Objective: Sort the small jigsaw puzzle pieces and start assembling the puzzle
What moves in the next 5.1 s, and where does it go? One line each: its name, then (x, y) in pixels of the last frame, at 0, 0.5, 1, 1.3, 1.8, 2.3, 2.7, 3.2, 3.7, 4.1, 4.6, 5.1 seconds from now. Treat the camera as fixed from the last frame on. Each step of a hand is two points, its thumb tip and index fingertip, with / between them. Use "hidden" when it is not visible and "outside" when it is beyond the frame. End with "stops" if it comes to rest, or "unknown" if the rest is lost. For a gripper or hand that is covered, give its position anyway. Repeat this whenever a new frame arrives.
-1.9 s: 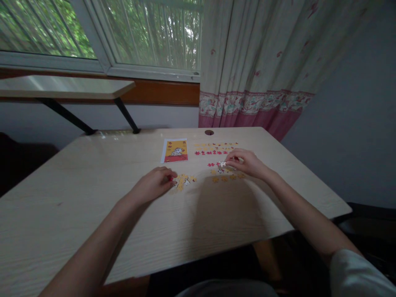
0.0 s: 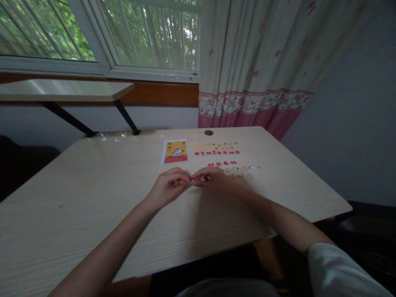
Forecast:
red puzzle piece with dark marking: (191, 180) (190, 178) (193, 173) (207, 156) (209, 155) (240, 161) stops
red puzzle piece: hidden hidden hidden (172, 181) (170, 180) (170, 179) (168, 176) (180, 172) (187, 177) (189, 178) (208, 155) (230, 143)
left hand: (188, 182)/(190, 185) (189, 177)/(184, 177) (186, 175)/(180, 174) (173, 175)/(173, 177) (173, 181)/(169, 183) (174, 183)/(171, 183) (175, 181)/(173, 178) (179, 171)/(177, 173) (187, 178)/(182, 177) (187, 179)/(183, 178) (173, 195)/(168, 192) (171, 194)/(168, 194)
right hand: (193, 184)/(191, 180) (195, 179)/(190, 176) (199, 172)/(198, 171) (212, 158)/(211, 158) (216, 156)/(214, 156) (244, 161)/(244, 162) (245, 162)/(244, 163) (205, 172)/(204, 172) (192, 178)/(192, 177) (196, 177)/(196, 177) (215, 155)/(213, 157) (235, 144)/(234, 144)

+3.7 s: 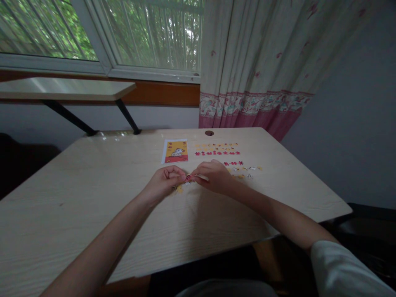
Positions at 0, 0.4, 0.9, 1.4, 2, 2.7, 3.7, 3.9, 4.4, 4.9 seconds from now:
red puzzle piece: (189, 177) (190, 178) (210, 155) (232, 143) (244, 152) stops
red and white puzzle piece: hidden hidden hidden (169, 188) (171, 178) (190, 176) (214, 155) (220, 153) (235, 153) (249, 163)
left hand: (188, 178)/(184, 177) (189, 179)/(185, 178) (174, 195)/(169, 192) (172, 193)/(169, 194) (180, 184)/(178, 186) (190, 179)/(188, 172) (174, 168)/(174, 170) (175, 176)/(176, 173) (174, 178)/(176, 177) (175, 178)/(174, 177)
right hand: (193, 178)/(193, 177) (197, 177)/(197, 177) (217, 155)/(215, 157) (236, 144)/(235, 145) (248, 152)/(246, 154) (203, 175)/(200, 173) (216, 158)/(214, 159) (223, 155)/(220, 155) (239, 153)/(238, 154) (251, 164)/(252, 165)

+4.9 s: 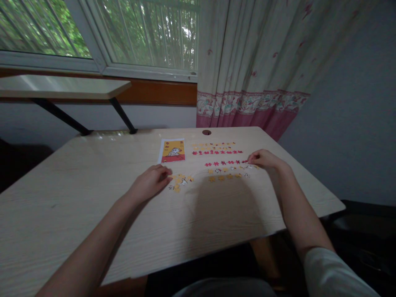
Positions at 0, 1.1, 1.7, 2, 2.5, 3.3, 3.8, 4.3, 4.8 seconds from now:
yellow puzzle piece: (171, 177) (189, 177) (204, 165) (216, 153) (222, 146) (237, 147) (220, 155) (229, 147) (234, 147)
left hand: (171, 178)/(170, 177) (187, 179)/(184, 179) (182, 176)/(183, 175) (167, 174)/(168, 173) (172, 186)/(173, 185) (168, 188)/(168, 188) (167, 188)/(167, 188) (167, 186)/(169, 186) (167, 186)/(170, 185)
right hand: (248, 163)/(248, 164) (197, 180)/(195, 177) (209, 164)/(208, 164) (219, 155)/(217, 156) (227, 146)/(225, 145) (239, 147)/(238, 147) (222, 155)/(220, 156) (232, 147)/(230, 148) (235, 149)/(234, 148)

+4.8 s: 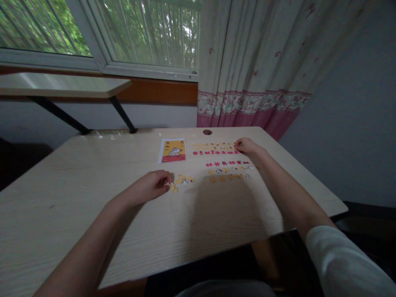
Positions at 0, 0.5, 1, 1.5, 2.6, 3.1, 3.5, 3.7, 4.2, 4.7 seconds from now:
yellow puzzle piece: (235, 147) (235, 146) (237, 152) (236, 156) (257, 174) stops
yellow, white and black puzzle piece: (170, 184) (169, 184) (169, 185) (170, 184) (171, 183) (170, 175) (179, 174) (184, 174) (189, 178) (218, 153)
left hand: (168, 186)/(171, 186) (168, 186)/(171, 186) (168, 186)/(171, 185) (169, 185)/(171, 186) (168, 186)/(173, 184) (170, 178)/(171, 177) unknown
right hand: (236, 149)/(235, 148) (236, 147)/(236, 146) (240, 153)/(237, 151) (239, 156)/(242, 155) (257, 177)/(260, 174) (254, 173)/(258, 174) (218, 183)/(217, 186) (200, 182)/(197, 182) (195, 178)/(194, 179) (223, 155)/(221, 155)

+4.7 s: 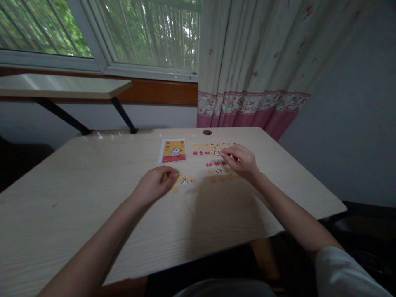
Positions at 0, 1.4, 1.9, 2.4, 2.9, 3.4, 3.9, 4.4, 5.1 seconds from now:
yellow, white and black puzzle piece: (218, 153) (216, 186) hidden hidden hidden hidden (216, 187) stops
yellow puzzle piece: hidden (178, 182) (178, 182) (183, 183) (194, 183) (196, 186) (212, 164) (216, 158) (236, 147)
left hand: (176, 176)/(176, 178) (177, 183)/(177, 184) (178, 185)/(180, 186) (184, 183)/(186, 184) (195, 185)/(192, 179) (195, 185)/(192, 180) (176, 180)/(178, 178) (173, 186)/(177, 183) (172, 186)/(174, 188)
right hand: (222, 155)/(220, 155) (217, 183)/(215, 184) (208, 191)/(204, 192) (204, 191)/(200, 192) (197, 191)/(195, 184) (197, 190)/(197, 183) (216, 168)/(214, 162) (219, 159)/(217, 155) (237, 149)/(236, 147)

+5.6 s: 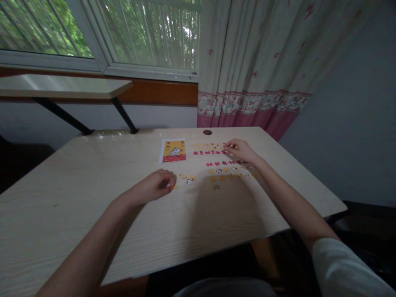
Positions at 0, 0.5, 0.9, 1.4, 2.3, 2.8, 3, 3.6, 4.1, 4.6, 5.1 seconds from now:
yellow puzzle piece: (174, 186) (173, 188) (173, 189) (173, 190) (191, 185) (205, 163) (206, 163) (256, 164) (263, 173) stops
left hand: (172, 187)/(172, 190) (171, 187)/(171, 187) (170, 188)/(171, 187) (169, 189)/(169, 189) (189, 186)/(186, 185) (180, 177)/(184, 173) (180, 178)/(183, 175) (178, 177)/(179, 177) (177, 177)/(177, 177) (178, 178)/(177, 178) (186, 180)/(184, 180)
right hand: (226, 149)/(224, 149) (200, 188)/(197, 189) (195, 198)/(191, 198) (195, 197)/(191, 197) (196, 184)/(196, 183) (210, 162)/(209, 164) (211, 162)/(210, 163) (259, 165)/(259, 166) (266, 174)/(266, 174) (248, 164)/(246, 166) (201, 178)/(198, 177)

